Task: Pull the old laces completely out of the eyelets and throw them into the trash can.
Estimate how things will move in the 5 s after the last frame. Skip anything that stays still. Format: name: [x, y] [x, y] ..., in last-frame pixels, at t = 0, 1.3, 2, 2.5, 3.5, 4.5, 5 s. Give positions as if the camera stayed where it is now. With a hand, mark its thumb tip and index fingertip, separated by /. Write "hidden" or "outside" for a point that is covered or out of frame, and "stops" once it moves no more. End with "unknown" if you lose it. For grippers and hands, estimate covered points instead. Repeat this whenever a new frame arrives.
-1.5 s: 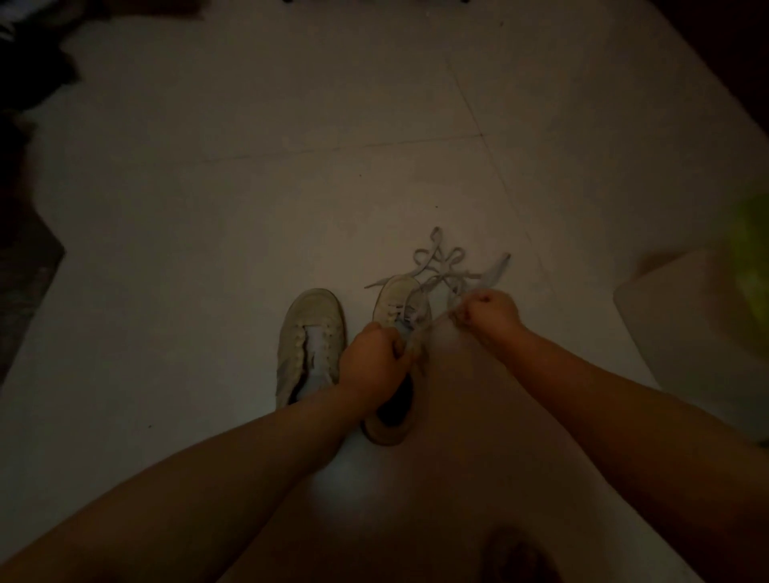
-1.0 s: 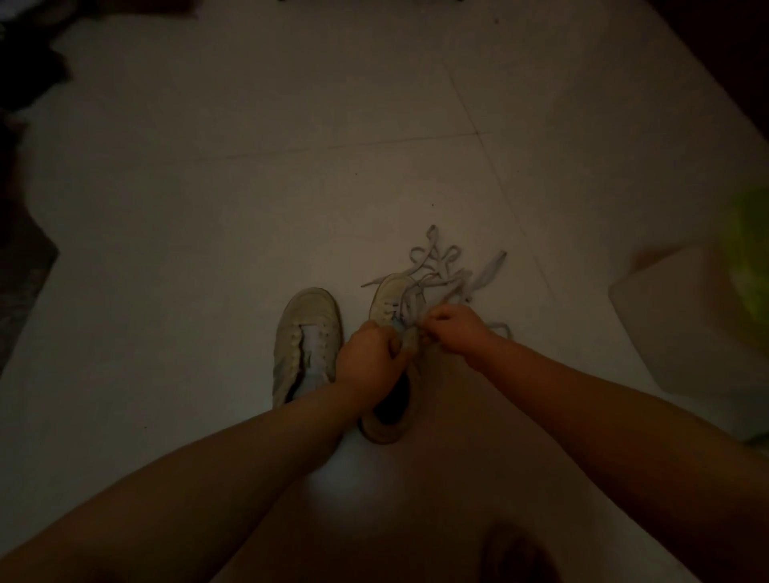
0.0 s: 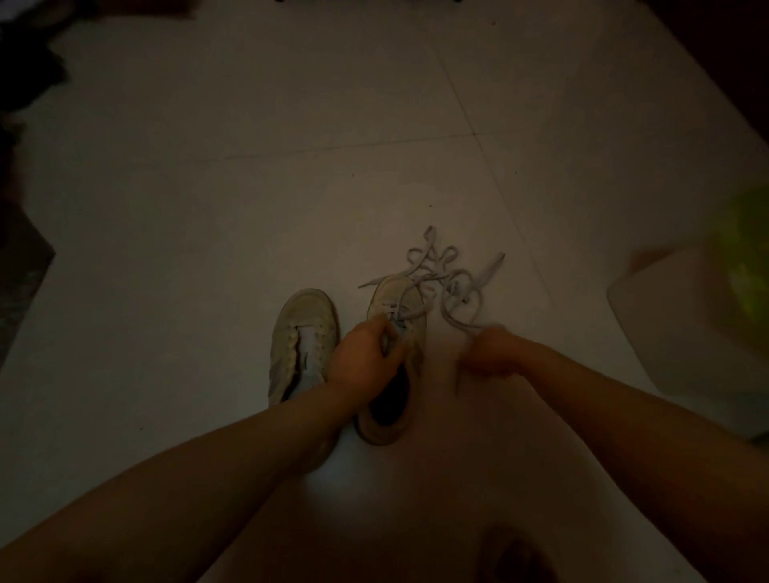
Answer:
old grey shoelace: [449, 313] [427, 309] [422, 314] [421, 296] [421, 318] [405, 310] [410, 289]
left hand: [406, 338]/[392, 338] [384, 331]/[382, 338] [382, 343]/[376, 352] [370, 342]/[367, 348] [379, 342]/[371, 349] [389, 333]/[371, 349] [385, 340]/[373, 350]
right hand: [459, 359]/[475, 370] [402, 297]/[393, 290] [396, 299]/[382, 286] [432, 269]/[430, 272] [401, 322]/[383, 310] [407, 329]/[396, 320] [426, 246]/[417, 237]

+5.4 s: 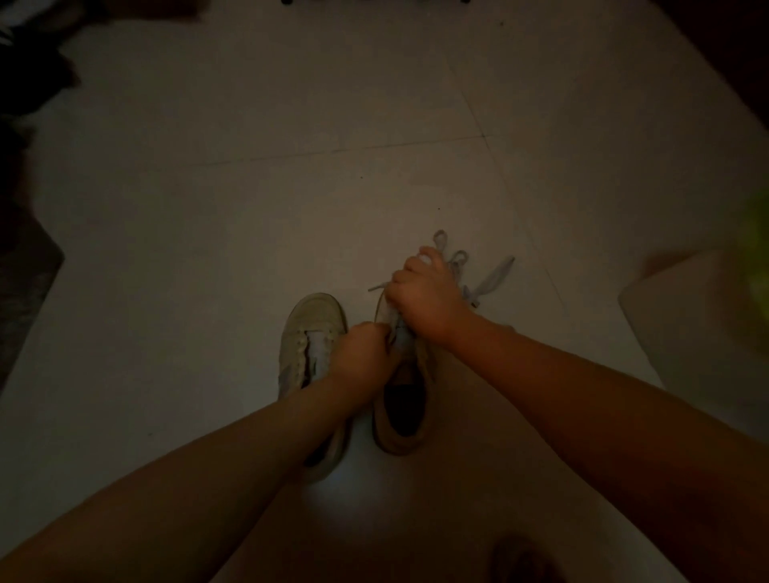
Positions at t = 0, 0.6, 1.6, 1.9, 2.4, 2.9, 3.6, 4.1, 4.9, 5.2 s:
old grey shoelace: [415, 310] [432, 292] [437, 298] [429, 298] [437, 297] [437, 296] [432, 296] [429, 296] [429, 298] [446, 306]
left hand: [402, 339]/[384, 356] [416, 342]/[404, 345] [417, 350]/[409, 366] [416, 357]/[401, 373] [418, 357]/[406, 375] [416, 360]/[403, 371] [414, 355]/[401, 369] [416, 355]/[403, 369] [414, 357]/[405, 371] [414, 358]/[398, 370]
right hand: [418, 319]/[406, 315] [427, 311]/[429, 316] [425, 322]/[421, 321] [437, 266]/[440, 266] [428, 332]/[433, 337] [428, 315]/[444, 330] [413, 319]/[433, 335] [424, 304]/[439, 315] [419, 329]/[420, 332] [481, 259]/[479, 276]

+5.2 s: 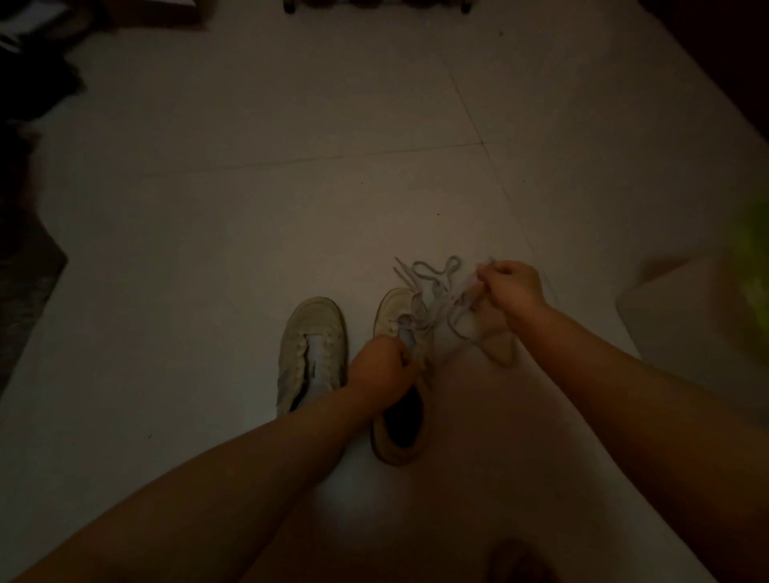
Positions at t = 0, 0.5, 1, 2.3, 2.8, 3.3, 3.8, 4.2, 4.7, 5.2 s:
old grey shoelace: [445, 310] [434, 314] [436, 313] [434, 330] [434, 334] [435, 334] [435, 343] [431, 331] [428, 334] [432, 338]
left hand: [412, 362]/[396, 373] [411, 362]/[402, 375] [412, 361]/[399, 373] [404, 343]/[384, 331] [391, 335]/[382, 334] [391, 335]/[385, 333] [398, 339]/[385, 327] [386, 342]/[380, 348] [387, 341]/[375, 357] [392, 338]/[381, 353]
right hand: [479, 264]/[477, 281] [423, 334]/[432, 342] [447, 316]/[447, 336] [418, 303]/[423, 307] [439, 328]/[432, 324] [427, 319]/[427, 313] [401, 314]/[403, 314] [420, 299]/[418, 307] [405, 287]/[401, 294] [394, 308]/[396, 313]

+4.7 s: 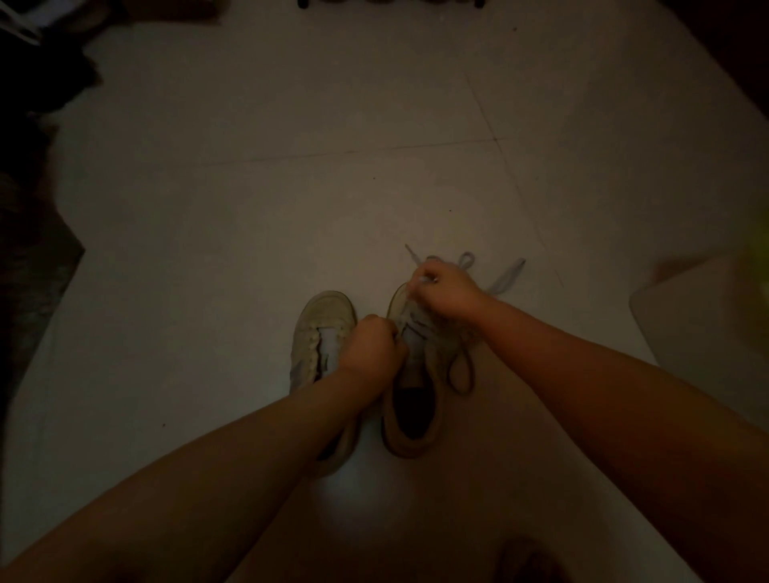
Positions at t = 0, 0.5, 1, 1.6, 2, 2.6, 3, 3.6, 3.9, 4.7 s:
old grey shoelace: [440, 329] [443, 333] [445, 324] [442, 330] [445, 298] [433, 313] [457, 299] [446, 303] [445, 311] [459, 307]
left hand: [399, 336]/[387, 352] [404, 333]/[393, 348] [405, 332]/[393, 347] [405, 335]/[392, 344] [404, 333]/[393, 344] [411, 334]/[394, 344] [413, 334]/[396, 347] [415, 335]/[395, 350] [411, 337]/[412, 331] [431, 351]/[420, 350]
right hand: [417, 282]/[413, 289] [406, 303]/[408, 309] [451, 290]/[463, 277] [402, 282]/[403, 281] [441, 221]/[435, 223] [413, 298]/[406, 296] [474, 214]/[466, 218] [411, 227]/[410, 231] [435, 300]/[425, 295] [464, 297]/[451, 283]

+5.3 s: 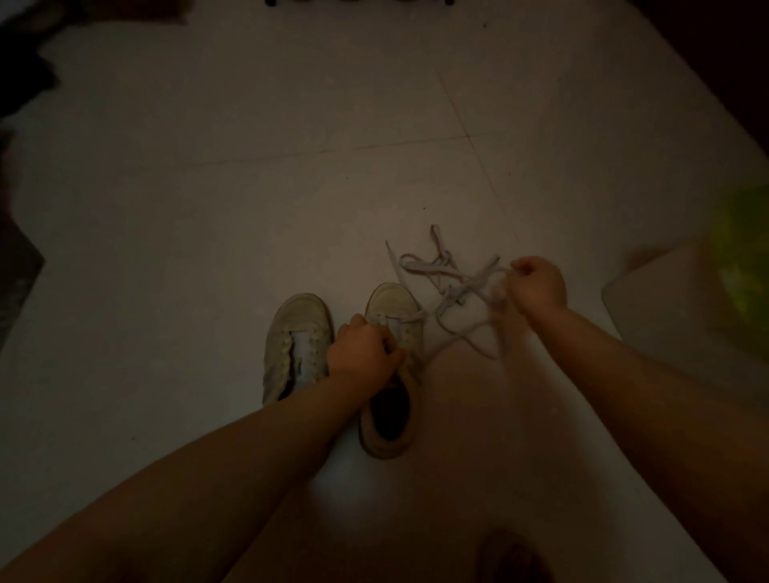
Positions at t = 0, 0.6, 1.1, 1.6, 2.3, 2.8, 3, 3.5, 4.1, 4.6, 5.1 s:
old grey shoelace: [463, 293] [457, 297] [461, 309] [462, 302] [465, 302] [464, 304] [460, 310] [494, 327] [608, 247] outside outside
old grey shoelace: [435, 262] [435, 262] [435, 262] [435, 262] [435, 262] [435, 262] [435, 262] [491, 316] [608, 232] outside outside
left hand: [404, 349]/[395, 354] [403, 349]/[392, 352] [405, 349]/[394, 351] [404, 349]/[393, 350] [403, 349]/[393, 350] [440, 343]/[432, 326] [445, 342]/[439, 313] [512, 352]/[489, 285] [627, 240]/[625, 239] outside outside
right hand: [508, 275]/[509, 264] [488, 259]/[484, 256] [419, 307]/[410, 299] [490, 274]/[490, 276] [481, 271]/[481, 278] [451, 334]/[445, 273] [448, 345]/[443, 289] [492, 315]/[489, 307] [601, 260]/[599, 250] outside outside

